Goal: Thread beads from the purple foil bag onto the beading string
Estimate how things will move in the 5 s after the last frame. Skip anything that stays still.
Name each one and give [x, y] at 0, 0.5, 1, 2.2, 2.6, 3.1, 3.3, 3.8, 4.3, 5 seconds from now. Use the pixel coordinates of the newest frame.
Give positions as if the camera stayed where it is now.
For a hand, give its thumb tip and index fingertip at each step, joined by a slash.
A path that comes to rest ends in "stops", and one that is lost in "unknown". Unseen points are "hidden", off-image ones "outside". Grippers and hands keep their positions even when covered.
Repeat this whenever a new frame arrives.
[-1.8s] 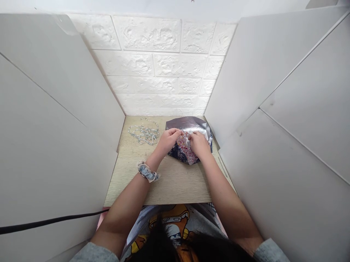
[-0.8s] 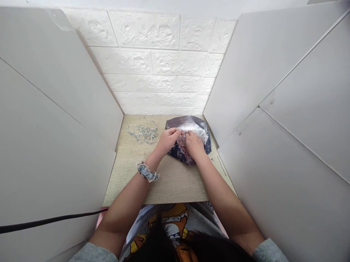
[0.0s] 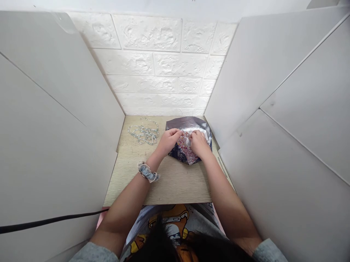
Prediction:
right hand: [192, 139]/[189, 139] [190, 142]/[186, 143] [189, 144]/[187, 143] [186, 135]/[185, 132] stops

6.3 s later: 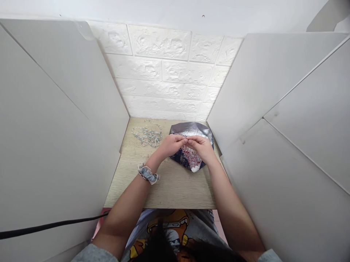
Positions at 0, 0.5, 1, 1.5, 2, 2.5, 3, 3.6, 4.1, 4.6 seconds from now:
left hand: [188, 140]/[185, 148] [189, 140]/[191, 144] [189, 140]/[190, 145] [189, 140]/[190, 146] [189, 140]/[190, 146] [189, 140]/[189, 146] [190, 140]/[192, 144] [190, 141]/[192, 145] [190, 141]/[191, 146] [189, 141]/[189, 148]

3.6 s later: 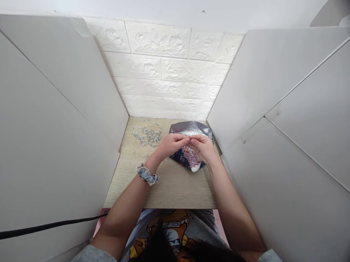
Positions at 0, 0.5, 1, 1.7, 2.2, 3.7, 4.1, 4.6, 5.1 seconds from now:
left hand: [190, 140]/[192, 144] [190, 140]/[191, 146] [189, 140]/[189, 147] [189, 140]/[186, 148] [189, 139]/[188, 145] [190, 140]/[190, 146] [190, 141]/[188, 148] [190, 139]/[192, 147] [190, 136]/[186, 143]
right hand: [191, 140]/[191, 137] [191, 141]/[190, 138] [190, 141]/[189, 138] [189, 142]/[188, 139] [188, 141]/[187, 138] [191, 139]/[187, 139] [191, 140]/[188, 141] [196, 140]/[194, 142] [201, 133]/[199, 135]

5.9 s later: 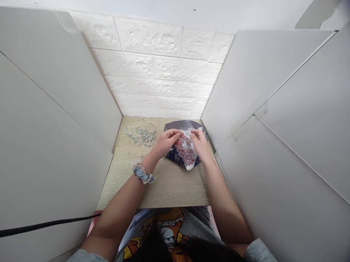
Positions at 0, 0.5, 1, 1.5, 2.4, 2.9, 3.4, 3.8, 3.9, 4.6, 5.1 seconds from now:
left hand: [183, 134]/[183, 136] [181, 132]/[183, 134] [183, 136]/[185, 136] [176, 133]/[178, 134] [179, 133]/[179, 137] [176, 133]/[175, 133] [180, 134]/[178, 136] [183, 135]/[183, 138] stops
right hand: [191, 135]/[191, 133] [183, 139]/[192, 131] [201, 129]/[198, 126] unknown

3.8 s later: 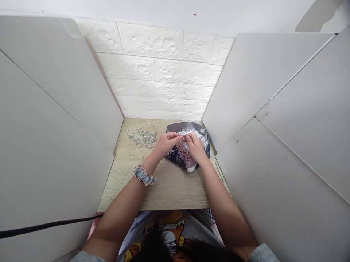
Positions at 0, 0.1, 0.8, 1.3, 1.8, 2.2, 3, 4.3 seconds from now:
left hand: [184, 137]/[184, 139] [184, 137]/[185, 139] [185, 139]/[186, 139] [184, 139]/[186, 141] [184, 140]/[185, 144] [184, 140]/[184, 144] [184, 140]/[183, 146] [184, 140]/[181, 147]

